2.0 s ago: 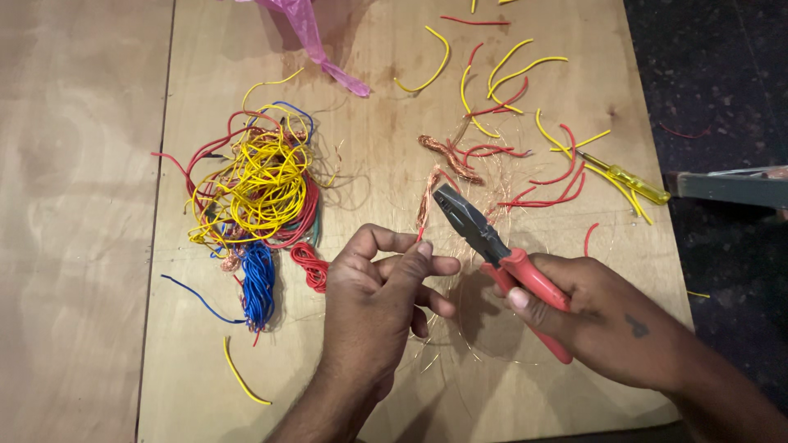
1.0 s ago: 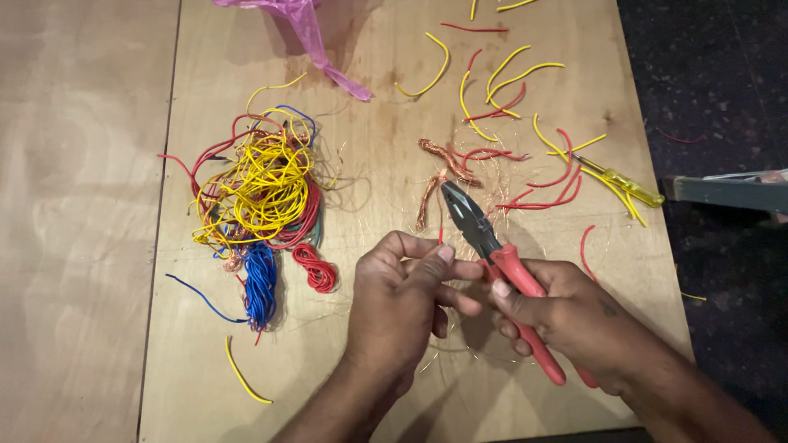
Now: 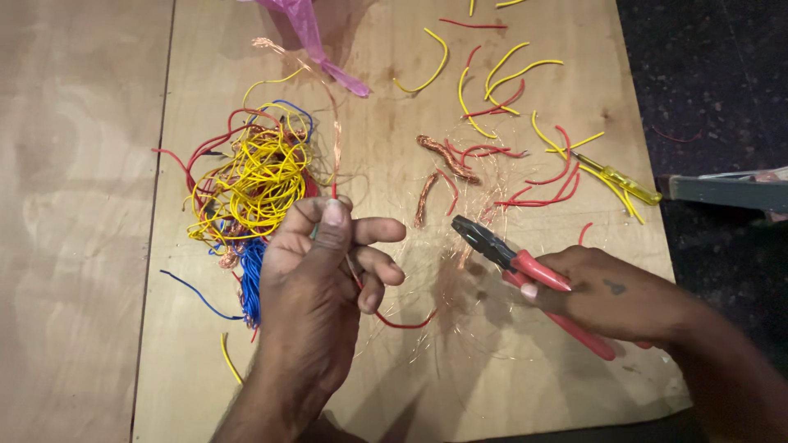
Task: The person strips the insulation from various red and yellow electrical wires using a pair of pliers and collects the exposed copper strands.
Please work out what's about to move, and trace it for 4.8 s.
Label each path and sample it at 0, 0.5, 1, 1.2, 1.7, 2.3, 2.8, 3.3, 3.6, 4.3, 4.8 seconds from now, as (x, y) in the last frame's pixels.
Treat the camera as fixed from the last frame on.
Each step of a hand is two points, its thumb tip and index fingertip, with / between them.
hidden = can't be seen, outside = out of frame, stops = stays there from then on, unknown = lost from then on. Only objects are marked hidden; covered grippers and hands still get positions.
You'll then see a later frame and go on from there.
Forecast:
red-handled pliers: (516, 263) (535, 241) (505, 245) (498, 254) (500, 257) (496, 267) (498, 262) (500, 254) (586, 180) (519, 246) (505, 260)
partly stripped red wire: (335, 209) (370, 210) (412, 222) (420, 222) (422, 223) (421, 225) (428, 228) (441, 229) (459, 301) (439, 240) (431, 231)
left hand: (332, 204)/(347, 208) (367, 213)/(374, 222) (412, 228)/(410, 232) (421, 230)/(416, 232) (421, 230)/(423, 233) (417, 230)/(424, 234) (428, 229)/(429, 238) (444, 232)/(445, 241) (517, 309)/(518, 324) (439, 244)/(442, 248) (431, 234)/(434, 238)
right hand: (531, 302)/(519, 298) (527, 264)/(540, 280) (504, 280)/(488, 270) (495, 288)/(482, 280) (498, 292)/(487, 277) (494, 303)/(481, 289) (493, 297)/(494, 292) (497, 281)/(489, 292) (575, 179)/(550, 214) (518, 271)/(507, 271) (510, 289)/(517, 307)

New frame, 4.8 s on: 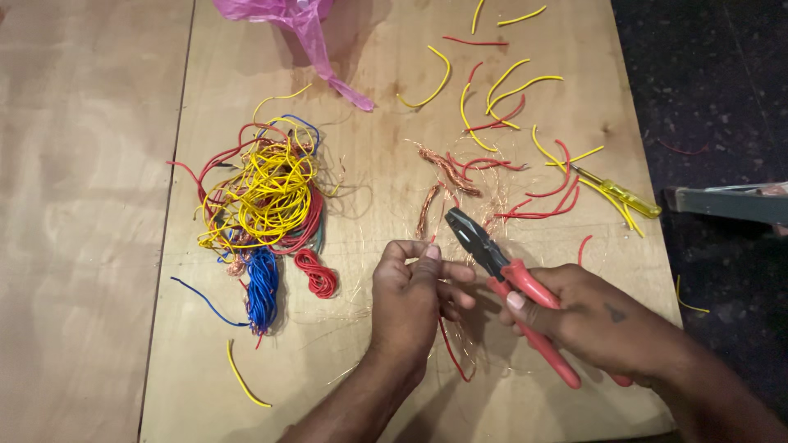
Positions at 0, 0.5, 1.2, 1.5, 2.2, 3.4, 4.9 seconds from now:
red-handled pliers: (506, 274) (499, 280) (494, 284) (511, 251) (562, 218) (498, 279) (491, 273)
partly stripped red wire: (432, 246) (433, 244) (429, 243) (457, 261) (374, 233) (429, 247) (433, 243)
left hand: (432, 249)/(435, 253) (430, 249)/(434, 252) (429, 245)/(435, 250) (457, 264)/(461, 273) (358, 234)/(377, 251) (426, 246)/(433, 255) (430, 246)/(439, 258)
right hand: (510, 304)/(518, 322) (491, 308)/(484, 313) (484, 310)/(500, 336) (506, 285)/(498, 297) (569, 239)/(554, 245) (491, 306)/(486, 310) (481, 307)/(479, 316)

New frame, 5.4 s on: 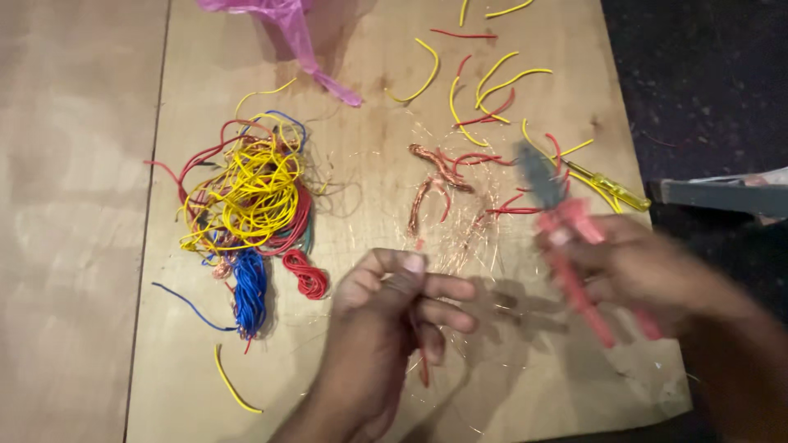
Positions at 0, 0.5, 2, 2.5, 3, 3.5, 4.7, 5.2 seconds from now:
red-handled pliers: (561, 214) (490, 281) (487, 277) (483, 279) stops
partly stripped red wire: (419, 256) (413, 247) (410, 243) (410, 242) (411, 243) (412, 242) (402, 239) (409, 243)
left hand: (412, 258)/(417, 268) (408, 249)/(415, 256) (405, 242)/(414, 253) (404, 243)/(414, 252) (406, 244)/(417, 254) (408, 244)/(419, 254) (397, 240)/(408, 247) (404, 242)/(415, 252)
right hand: (566, 238)/(552, 243) (488, 308)/(483, 319) (481, 312)/(472, 309) (477, 311)/(467, 306) (478, 312)/(470, 306) (478, 310)/(471, 308) (476, 312)/(481, 327) (476, 315)/(483, 327)

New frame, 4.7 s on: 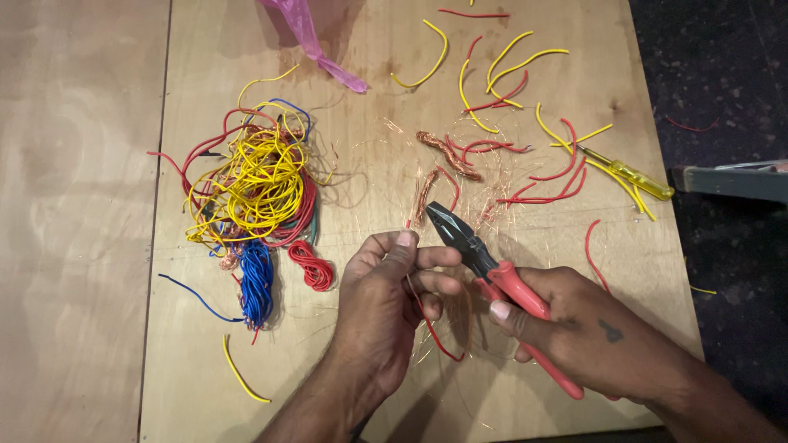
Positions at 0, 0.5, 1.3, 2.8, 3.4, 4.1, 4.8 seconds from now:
red-handled pliers: (495, 276) (494, 276) (485, 271) (504, 252) (509, 273) (507, 260) (504, 263)
partly stripped red wire: (408, 233) (414, 236) (422, 235) (425, 249) (415, 230) (425, 227) (429, 228)
left hand: (402, 233)/(414, 240) (409, 236)/(421, 245) (420, 237)/(445, 247) (420, 249)/(435, 271) (412, 231)/(429, 238) (423, 230)/(431, 245) (430, 236)/(432, 244)
right hand: (486, 308)/(492, 323) (486, 311)/(495, 322) (476, 303)/(492, 332) (512, 281)/(502, 281) (510, 303)/(512, 309) (497, 287)/(490, 283) (493, 289)/(494, 288)

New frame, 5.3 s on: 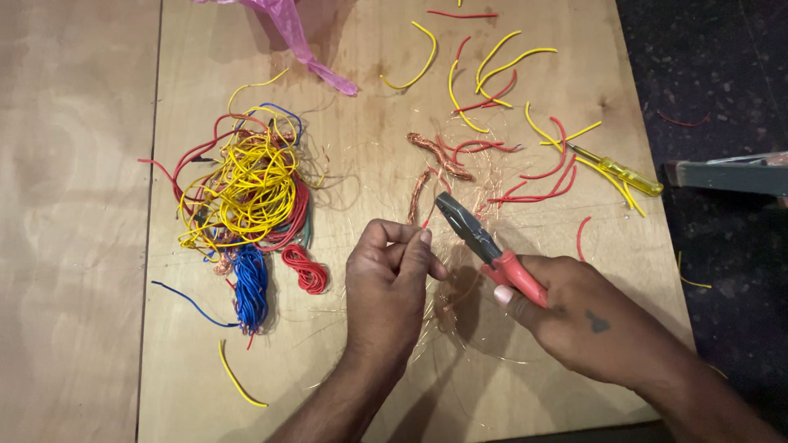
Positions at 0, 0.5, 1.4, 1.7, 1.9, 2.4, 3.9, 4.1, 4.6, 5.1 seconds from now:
left hand: (426, 236)/(423, 242) (424, 235)/(426, 243) (424, 249)/(441, 245) (416, 237)/(434, 236) (420, 237)/(435, 235) (422, 234)/(437, 233) (427, 235)/(439, 233) (425, 235)/(438, 233) (422, 232)/(430, 229) (431, 237)/(442, 234)

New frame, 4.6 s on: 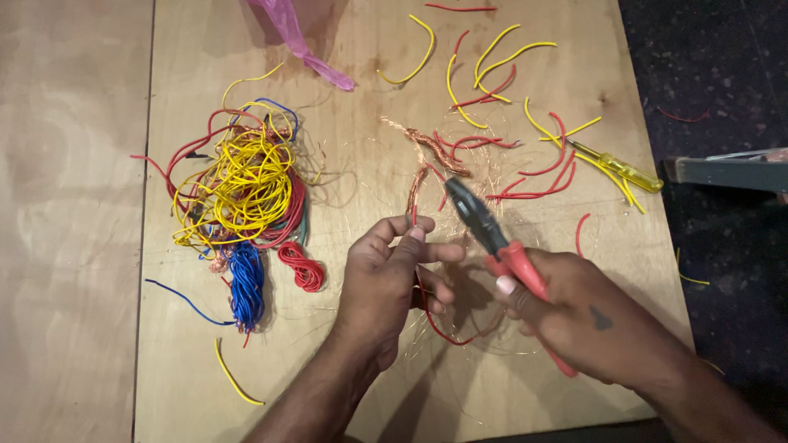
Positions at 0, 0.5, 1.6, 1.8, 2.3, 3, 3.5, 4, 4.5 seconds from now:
red-handled pliers: (505, 255) (492, 263) (500, 256) (545, 209) (498, 265) stops
partly stripped red wire: (415, 224) (423, 226) (431, 231) (442, 244) (429, 233) stops
left hand: (419, 229)/(428, 226) (429, 234)/(440, 231) (437, 237)/(444, 239) (444, 253)/(454, 254) (435, 235)/(441, 238) (432, 235)/(438, 240) (435, 237)/(439, 240) (436, 237)/(439, 240) (433, 240)/(445, 244)
right hand: (494, 285)/(487, 287) (483, 295)/(482, 294) (486, 284)/(466, 273) (527, 253)/(519, 244) (483, 302)/(479, 303) (486, 298)/(481, 302) (482, 298)/(457, 273) (501, 305)/(489, 288) (498, 301)/(491, 290)

